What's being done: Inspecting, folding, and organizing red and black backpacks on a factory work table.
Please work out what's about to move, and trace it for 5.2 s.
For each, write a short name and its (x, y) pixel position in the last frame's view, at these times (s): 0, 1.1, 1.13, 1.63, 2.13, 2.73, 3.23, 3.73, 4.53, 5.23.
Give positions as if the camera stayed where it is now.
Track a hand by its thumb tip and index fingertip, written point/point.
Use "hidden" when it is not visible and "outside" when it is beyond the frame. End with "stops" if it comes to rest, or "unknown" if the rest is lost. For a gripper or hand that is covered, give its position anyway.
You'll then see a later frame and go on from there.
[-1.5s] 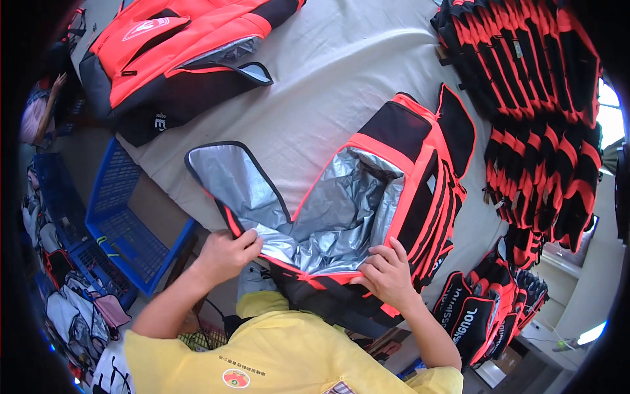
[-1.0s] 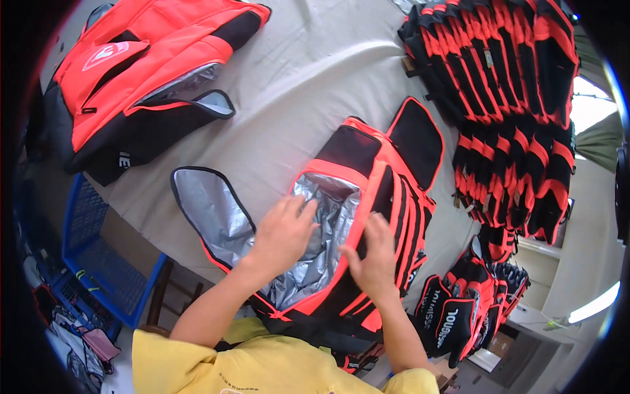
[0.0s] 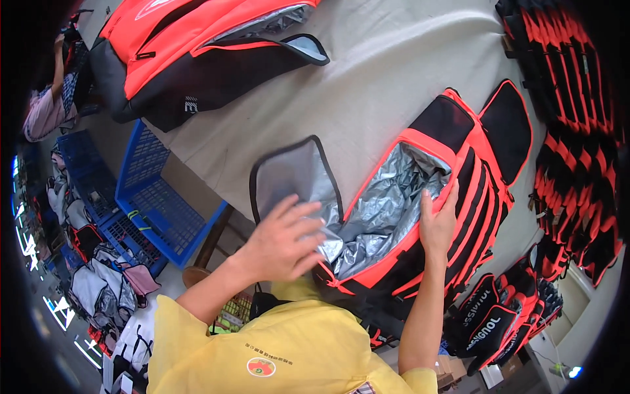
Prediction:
red and black backpack: (418, 212) (437, 221) (441, 225) (433, 215) (447, 208) (453, 206) (432, 213) (433, 216) (432, 225) (435, 224)
left hand: (319, 256)/(319, 241) (401, 154)/(413, 120) (425, 154)/(437, 123) (439, 151)/(447, 126) unknown
right hand: (426, 192)/(456, 181) (395, 252)/(427, 241) (396, 254)/(428, 243) (482, 217)/(480, 213) (474, 139)/(473, 138) (497, 195)/(499, 184) (462, 219)/(464, 220) (474, 217)/(474, 217) (428, 301)/(452, 293) (485, 227)/(471, 212)

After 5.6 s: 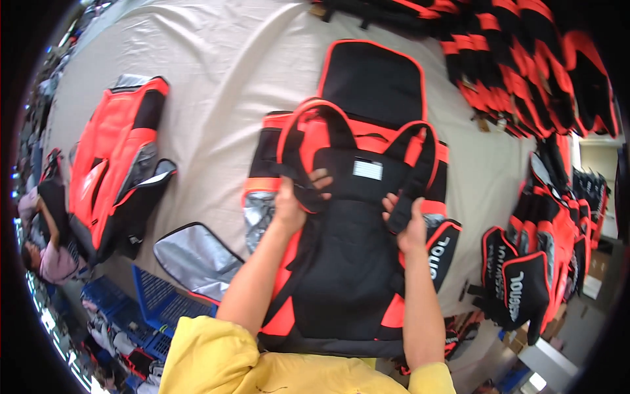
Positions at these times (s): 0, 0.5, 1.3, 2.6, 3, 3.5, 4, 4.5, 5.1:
red and black backpack: (349, 227) (344, 233) (373, 300) (351, 283) (355, 277) (359, 289) (389, 393) (391, 348) (397, 372)
left hand: (280, 169)/(312, 165) (289, 172)/(308, 166) (410, 249)/(409, 230) (364, 209)/(320, 162) (256, 327)/(250, 321) (234, 345)/(222, 339) outside (378, 377)/(393, 365) outside/(380, 381)
right hand: (423, 197)/(397, 193) (429, 202)/(402, 201) (422, 291)/(435, 249) (370, 353)/(391, 332) (369, 354)/(389, 329) (389, 352)/(394, 348) (425, 384)/(422, 361) (425, 382)/(438, 364) (370, 387)/(375, 373)

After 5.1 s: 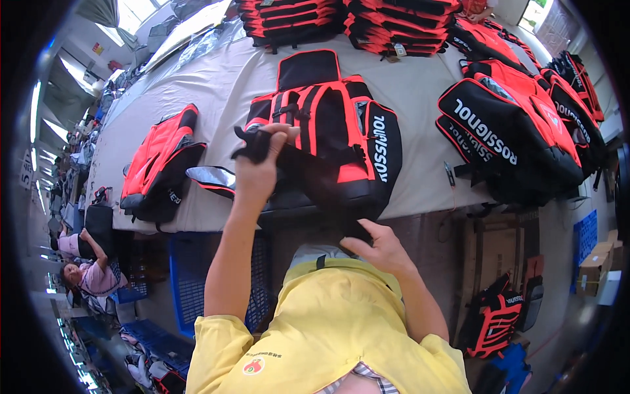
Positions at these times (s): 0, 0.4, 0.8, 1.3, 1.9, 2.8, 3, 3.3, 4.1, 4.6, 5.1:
red and black backpack: (315, 143) (315, 141) (315, 146) (312, 144) (316, 143) (329, 128) (330, 128) (328, 128) (327, 136) (319, 137) (301, 127)
left hand: (284, 134)/(288, 131) (256, 175)/(257, 179) (260, 176)/(262, 176) (262, 197)/(266, 196) (262, 198)/(268, 199) (346, 133)/(348, 114) (351, 132)/(345, 112) (343, 136)/(340, 115) (345, 134)/(340, 116) (292, 193)/(294, 172) (291, 166)/(295, 152)
right hand: (346, 243)/(344, 219) (355, 356)/(351, 363) outside (373, 153)/(371, 146) (381, 207)/(391, 209) (363, 160)/(373, 145) (363, 139)/(375, 126) (416, 153)/(414, 151) (435, 192)/(433, 182) (436, 160)/(426, 156) (368, 221)/(365, 220)

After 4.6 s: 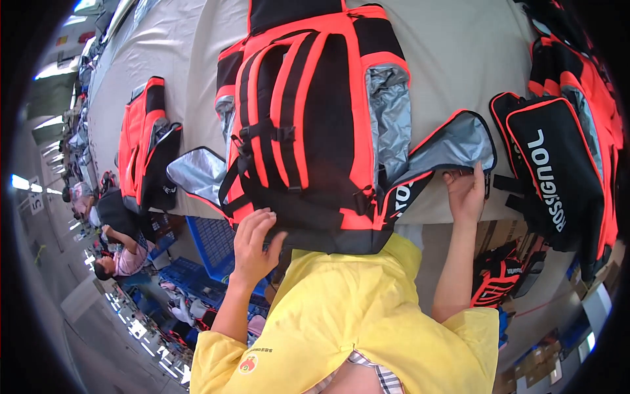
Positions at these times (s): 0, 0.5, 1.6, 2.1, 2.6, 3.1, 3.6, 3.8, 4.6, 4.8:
red and black backpack: (310, 133) (274, 154) (268, 151) (307, 112) (306, 105) (309, 109) (315, 107) (316, 103) (306, 127) (308, 132)
left hand: (280, 229)/(277, 210) (272, 205)/(273, 189) (223, 218)/(195, 202) (284, 214)/(280, 195) (290, 204)/(285, 190) (288, 208)/(284, 196) (295, 195)/(284, 178) (298, 194)/(286, 178) (284, 187)/(263, 168) (278, 187)/(257, 169)
right hand: (476, 167)/(464, 155) (375, 230)/(374, 214) (364, 233)/(366, 197) (379, 212)/(374, 192) (266, 149)/(271, 140) (353, 121)/(341, 99) (385, 163)/(388, 157) (373, 203)/(379, 197) (363, 237)/(346, 218) (372, 234)/(346, 216)

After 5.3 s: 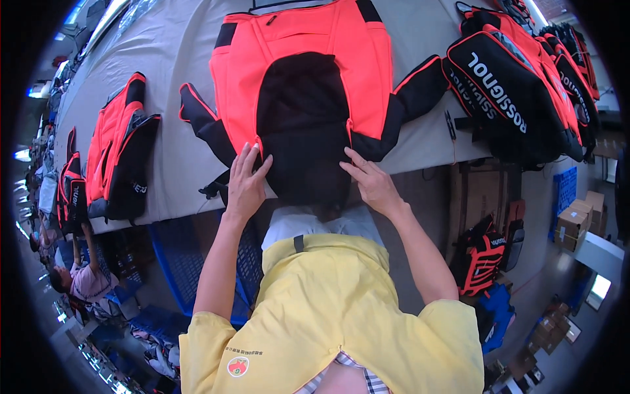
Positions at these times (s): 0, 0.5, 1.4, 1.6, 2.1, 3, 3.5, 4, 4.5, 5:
red and black backpack: (303, 89) (304, 99) (299, 80) (294, 76) (305, 82) (298, 77) (293, 79) (297, 82) (297, 79) (301, 77)
left hand: (259, 179)/(272, 158) (319, 208)/(320, 197) (311, 173)/(311, 126) (315, 174)/(316, 127) (327, 174)/(324, 133) (319, 157)/(317, 133) (295, 124)/(292, 109) (297, 127)/(298, 118) (257, 174)/(247, 173) (299, 168)/(291, 164)
right hand: (361, 180)/(345, 163) (353, 213)/(349, 220) (354, 180)/(352, 171) (333, 122)/(329, 108) (316, 92)/(317, 95) (317, 179)/(309, 169) (314, 172)/(309, 169) (312, 172)/(308, 170) (314, 169)/(311, 162) (305, 114)/(308, 110)

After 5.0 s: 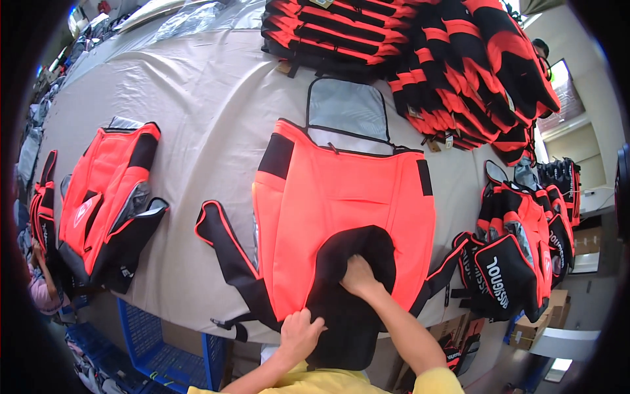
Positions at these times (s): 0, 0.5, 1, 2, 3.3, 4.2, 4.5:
red and black backpack: (345, 231) (337, 228) (342, 230) (351, 221) (343, 216) (363, 236) (367, 230)
left hand: (325, 329)/(319, 325) (318, 322)/(304, 324) (309, 191)/(302, 167) (314, 196)/(310, 171) (328, 185)/(323, 161) (361, 290)/(336, 280) (309, 222)/(290, 233)
right hand: (335, 269)/(338, 264) (338, 256)/(341, 252) (365, 210)/(376, 197) (341, 167)/(346, 161) (350, 190)/(363, 185) (376, 258)/(390, 238) (342, 284)/(370, 272)

